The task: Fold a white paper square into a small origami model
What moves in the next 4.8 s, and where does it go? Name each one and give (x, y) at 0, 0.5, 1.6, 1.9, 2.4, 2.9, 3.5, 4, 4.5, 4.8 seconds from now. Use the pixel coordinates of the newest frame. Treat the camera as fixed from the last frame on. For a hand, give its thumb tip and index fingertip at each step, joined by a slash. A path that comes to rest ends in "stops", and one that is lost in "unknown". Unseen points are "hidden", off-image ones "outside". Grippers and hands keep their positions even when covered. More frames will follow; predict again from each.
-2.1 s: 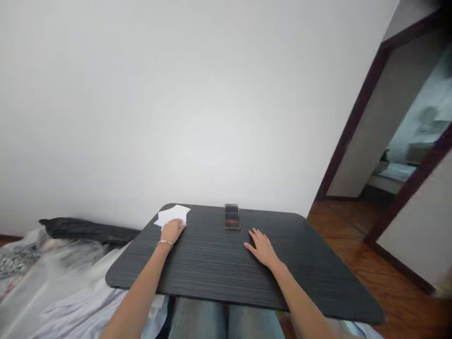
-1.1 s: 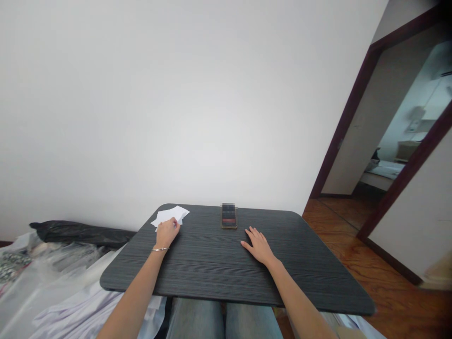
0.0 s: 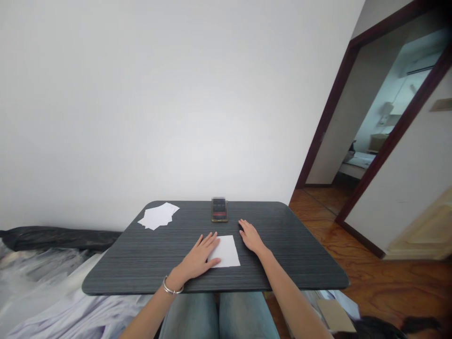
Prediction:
white paper square: (223, 251) hidden (224, 257) (227, 257) (224, 257) (221, 265) (222, 263) (222, 265) (223, 263) (222, 260)
right hand: (242, 231)/(239, 221) (240, 246)/(235, 232) (235, 273)/(231, 259) (238, 262)/(236, 256) (248, 259)/(238, 248) (245, 262)/(243, 245) (239, 264)/(236, 257) (239, 264)/(237, 257) (236, 271)/(233, 266) (237, 270)/(234, 264)

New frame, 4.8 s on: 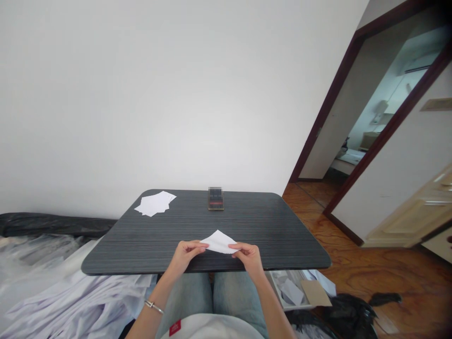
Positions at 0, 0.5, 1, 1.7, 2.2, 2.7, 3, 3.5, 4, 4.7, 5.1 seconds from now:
white paper square: (219, 243) (219, 240) (218, 238) (215, 242) (212, 248) stops
left hand: (205, 248)/(208, 246) (206, 249)/(209, 247) (205, 246)/(204, 253) (207, 253)/(210, 243) (209, 242)/(206, 247) (209, 243)/(206, 245) (208, 243)/(206, 236) (208, 244)/(209, 235) (209, 244)/(209, 236) stops
right hand: (233, 252)/(229, 246) (232, 249)/(231, 246) (234, 242)/(236, 248) (228, 247)/(231, 253) (226, 249)/(230, 253) (226, 247)/(230, 250) (227, 246)/(229, 250) (226, 246)/(230, 249) (226, 246)/(230, 249) (229, 241)/(229, 240) (228, 241)/(229, 244)

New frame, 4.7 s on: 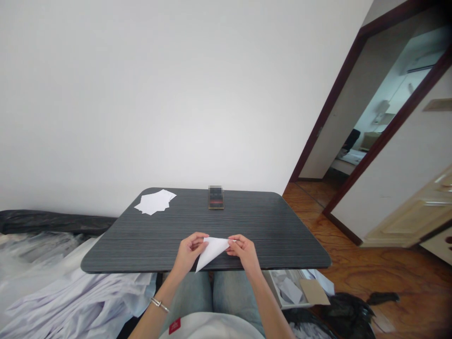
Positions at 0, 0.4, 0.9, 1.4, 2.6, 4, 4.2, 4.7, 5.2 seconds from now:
left hand: (209, 244)/(208, 238) (209, 244)/(209, 238) (209, 244)/(208, 237) (209, 243)/(209, 237) (210, 244)/(209, 237) (214, 244)/(213, 238) (213, 244)/(213, 238) (217, 249)/(213, 232) (216, 244)/(214, 249)
right hand: (229, 240)/(229, 239) (229, 241)/(229, 243) (229, 246)/(229, 238) (228, 244)/(229, 241) (228, 245)/(229, 241) (225, 245)/(225, 248) (225, 245)/(225, 248) (227, 242)/(226, 244) (228, 241)/(227, 243)

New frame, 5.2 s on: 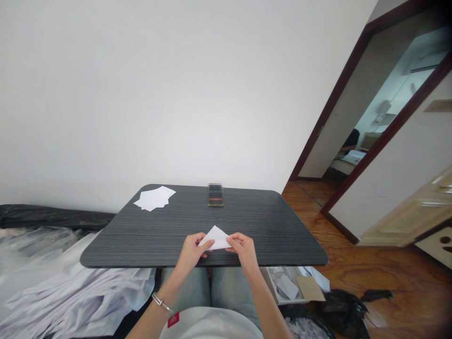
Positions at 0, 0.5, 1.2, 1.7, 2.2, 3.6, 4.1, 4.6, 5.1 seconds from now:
left hand: (215, 241)/(213, 245) (217, 242)/(216, 248) (216, 240)/(214, 241) (217, 240)/(213, 238) (211, 234)/(212, 233) (205, 232)/(208, 229) (206, 233)/(208, 228) (215, 236)/(214, 233) (211, 234)/(211, 233)

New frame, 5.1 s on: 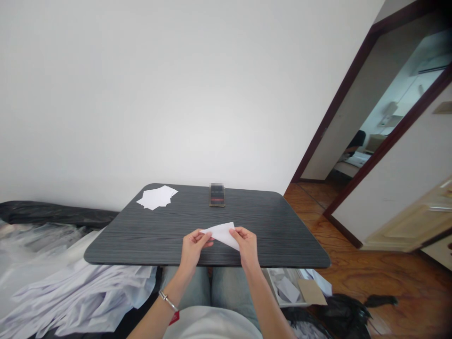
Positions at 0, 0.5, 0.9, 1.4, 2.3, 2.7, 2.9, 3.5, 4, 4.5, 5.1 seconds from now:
left hand: (212, 234)/(212, 233) (201, 227)/(202, 223) (222, 234)/(222, 231) (217, 234)/(218, 231) (221, 234)/(221, 232) (221, 235)/(221, 232) (221, 235)/(221, 232) (222, 236)/(222, 234) (221, 236)/(221, 234) (223, 237)/(222, 236) (215, 236)/(215, 241)
right hand: (230, 229)/(229, 231) (231, 229)/(231, 231) (226, 229)/(226, 234) (226, 230)/(227, 238) (224, 230)/(226, 238) (224, 231)/(225, 238) (224, 230)/(224, 238) (222, 231)/(223, 237) (223, 231)/(221, 236) (224, 230)/(224, 237) (230, 226)/(230, 235)

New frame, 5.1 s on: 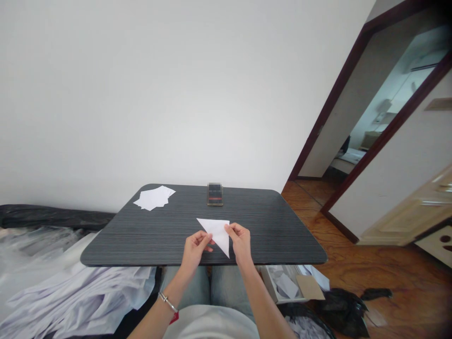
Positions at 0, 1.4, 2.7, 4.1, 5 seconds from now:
white paper square: (218, 233) (220, 226) (205, 223) (210, 222) (206, 237)
left hand: (212, 235)/(212, 240) (233, 250)/(228, 243) (217, 232)/(216, 236) (173, 213)/(170, 208) (200, 233)/(204, 234)
right hand: (227, 225)/(228, 234) (228, 221)/(229, 232) (216, 237)/(215, 246) (220, 236)/(220, 245) (221, 233)/(220, 227)

